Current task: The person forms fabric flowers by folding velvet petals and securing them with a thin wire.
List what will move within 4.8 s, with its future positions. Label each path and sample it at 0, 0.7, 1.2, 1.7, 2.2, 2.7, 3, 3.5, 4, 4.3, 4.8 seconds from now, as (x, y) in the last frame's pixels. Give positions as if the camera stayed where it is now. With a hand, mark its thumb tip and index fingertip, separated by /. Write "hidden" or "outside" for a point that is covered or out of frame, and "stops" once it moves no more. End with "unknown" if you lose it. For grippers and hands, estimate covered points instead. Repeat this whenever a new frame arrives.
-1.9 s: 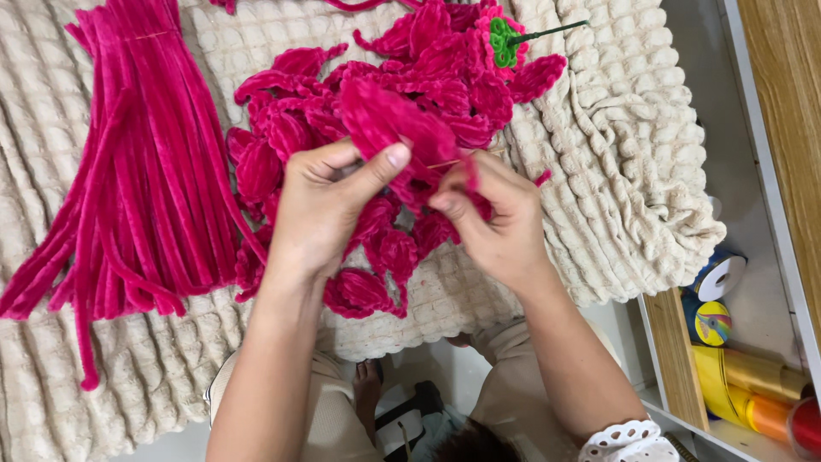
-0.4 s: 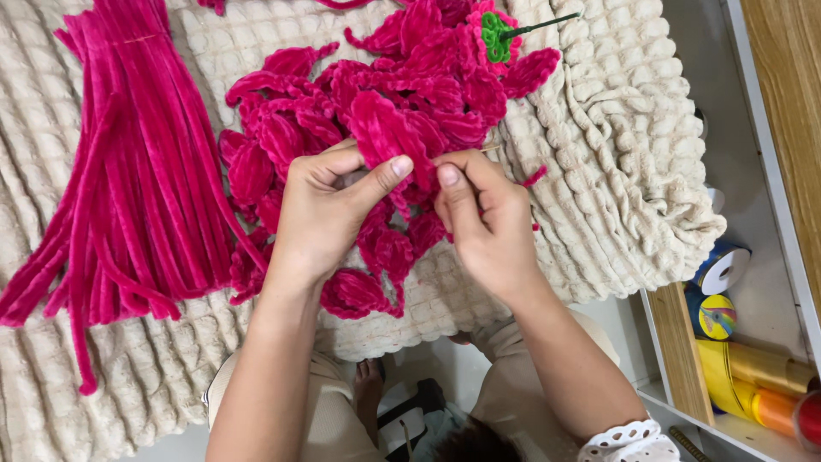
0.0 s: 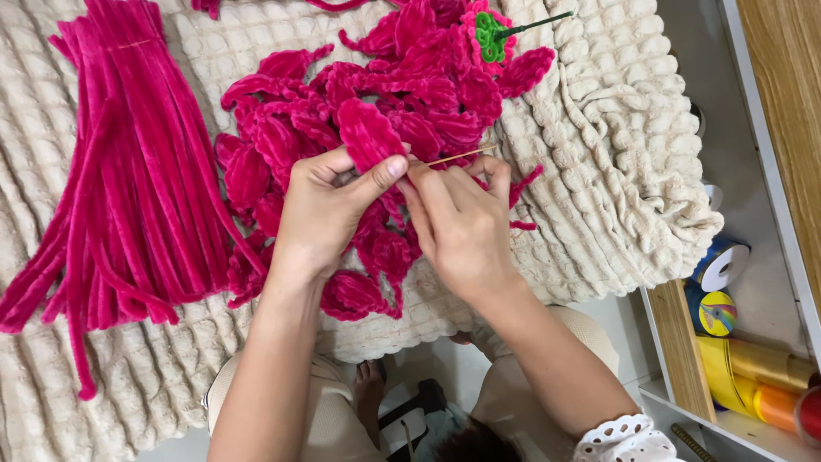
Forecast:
magenta velvet petal: (372, 139) (359, 136) (365, 135) (428, 135) (419, 147) (424, 146) (418, 142) (398, 130) (386, 130) (388, 130) (379, 142)
left hand: (411, 156)/(403, 139) (397, 152)/(393, 146) (407, 144)/(400, 154) (381, 148)/(401, 138) (421, 180)/(418, 164) (443, 182)/(435, 161) (434, 178)/(430, 159) (421, 161)/(414, 141) (413, 154)/(406, 135) (421, 155)/(413, 137) (426, 165)/(407, 142)
right hand: (403, 184)/(404, 173) (427, 175)/(413, 148) (435, 200)/(423, 193) (431, 177)/(426, 155) (415, 195)/(401, 187) (427, 194)/(417, 199) (431, 182)/(427, 201) (458, 162)/(431, 131) (424, 168)/(419, 149) (424, 173)/(415, 160) (422, 176)/(407, 170)

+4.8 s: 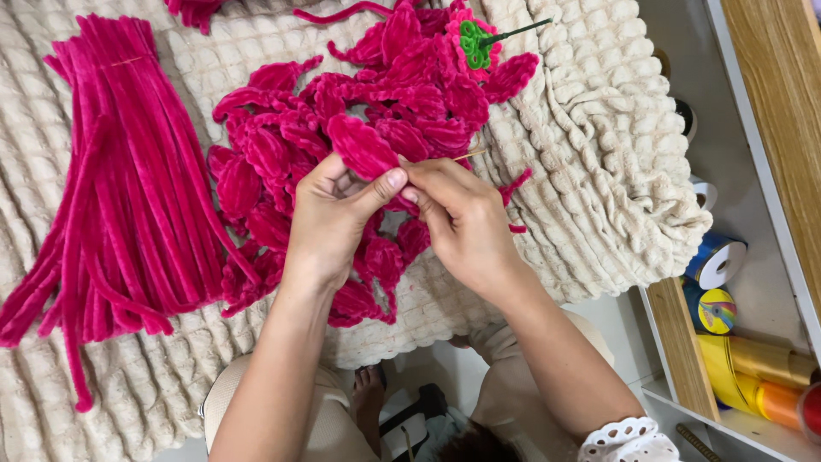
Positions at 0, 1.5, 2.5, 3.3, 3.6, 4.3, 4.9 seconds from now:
magenta velvet petal: (366, 150) (371, 175) (386, 194) (402, 205) (418, 226) (426, 230) (426, 226)
left hand: (413, 171)/(394, 149) (272, 116)/(309, 100) (385, 200)/(378, 228) (393, 202)/(409, 203) (407, 225)/(411, 243) (420, 245)/(408, 257) (395, 203)/(403, 200)
right hand: (408, 182)/(394, 176) (422, 165)/(412, 172) (425, 188)/(397, 184) (397, 237)/(407, 264) (418, 234)/(443, 246) (439, 227)/(454, 235) (433, 206)/(439, 232)

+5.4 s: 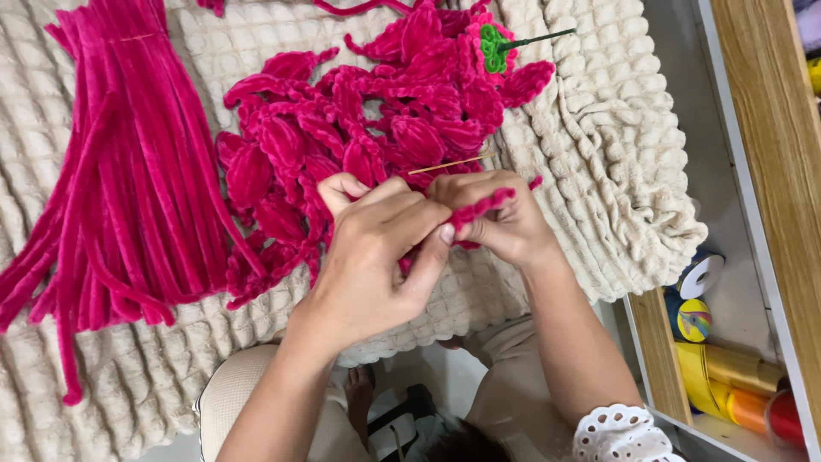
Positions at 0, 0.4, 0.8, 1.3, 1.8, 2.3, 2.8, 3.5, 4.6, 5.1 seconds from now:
magenta velvet petal: (454, 221) (459, 238) (464, 230) (463, 186) (475, 249) (460, 230) (433, 184) (447, 194) (408, 157) (417, 148)
left hand: (445, 227)/(433, 252) (469, 242)/(461, 270) (476, 218)/(480, 248) (457, 197)/(461, 196) (478, 231)/(473, 271) (463, 209)/(475, 229) (446, 179)/(443, 174) (439, 184)/(445, 186) (409, 158)/(403, 141) (411, 163)/(407, 120)
right hand: (448, 232)/(453, 237) (471, 242)/(473, 227) (468, 226)/(478, 216) (472, 184)/(468, 178) (496, 244)/(482, 227) (491, 203)/(466, 194) (488, 160)/(461, 161) (473, 182)/(467, 164) (431, 187)/(437, 186) (450, 172)/(449, 149)

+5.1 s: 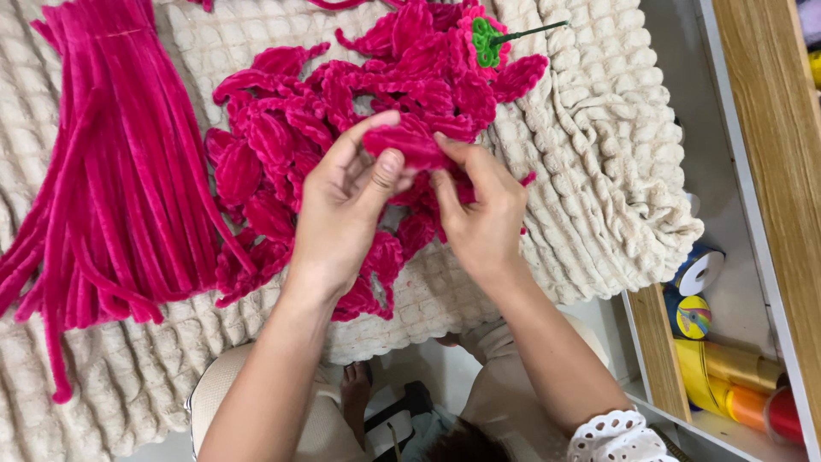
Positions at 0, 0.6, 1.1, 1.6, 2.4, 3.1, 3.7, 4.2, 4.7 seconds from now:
magenta velvet petal: (407, 142) (398, 174) (405, 189) (412, 197) (433, 156) (435, 179) (438, 182) (433, 180) (432, 179)
left hand: (399, 158)/(396, 114) (377, 140)/(391, 175) (397, 139)/(421, 185) (400, 125)/(410, 194) (448, 177)/(452, 184) (447, 195)/(450, 189) (447, 194)/(451, 193) (442, 200)/(437, 188) (440, 201)/(432, 190)
right hand: (440, 168)/(439, 144) (413, 199)/(413, 208) (418, 209)/(430, 220) (430, 215)/(440, 227) (454, 191)/(454, 202) (453, 184)/(434, 181) (455, 191)/(448, 196) (440, 199)/(432, 194) (436, 203)/(443, 201)

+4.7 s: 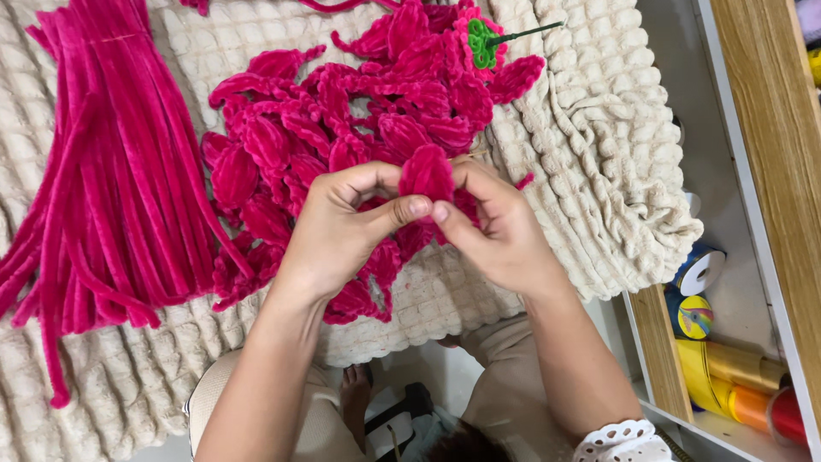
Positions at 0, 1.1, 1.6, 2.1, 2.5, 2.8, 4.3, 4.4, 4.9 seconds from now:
left hand: (434, 203)/(427, 192) (432, 195)/(437, 184) (421, 197)/(417, 193) (435, 199)/(437, 192) (432, 196)/(431, 187) (430, 190)/(431, 184) (416, 176)/(435, 179) (419, 181)/(437, 180) (421, 184)/(432, 188)
right hand: (430, 205)/(438, 203) (447, 192)/(422, 174) (427, 193)/(415, 185) (448, 204)/(418, 186) (427, 194)/(435, 189) (441, 182)/(448, 175) (435, 197)/(427, 203) (435, 195)/(425, 204) (439, 195)/(413, 177)

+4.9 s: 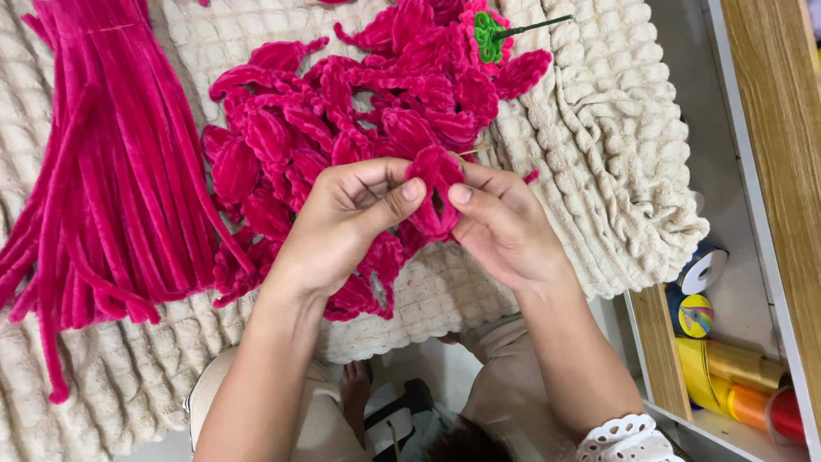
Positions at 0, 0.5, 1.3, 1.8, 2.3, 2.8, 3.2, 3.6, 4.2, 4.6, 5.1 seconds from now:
magenta velvet petal: (435, 190) (432, 186) (430, 193) (517, 84) (509, 70) stops
pair of magenta pipe cleaners: hidden hidden hidden hidden (91, 245) (40, 314) (409, 67) (498, 151) (470, 219) (416, 250) (394, 223)
left hand: (426, 182)/(437, 185) (427, 180)/(431, 180) (425, 188)/(427, 184) (198, 112)/(195, 97) (188, 152)/(129, 147) (69, 184)/(61, 165) (340, 169)/(358, 158) (406, 212)/(434, 185) (449, 272)/(472, 238) (373, 156)/(409, 162) (380, 153)/(391, 155)
right hand: (444, 193)/(418, 175) (431, 195)/(429, 197) (432, 196)/(435, 206) (552, 102)/(548, 88) (455, 163)/(440, 156) (467, 142)/(456, 138) (444, 156)/(425, 110) (535, 108)/(503, 89) (496, 117)/(467, 90) (417, 170)/(391, 180) (392, 201)/(373, 215)

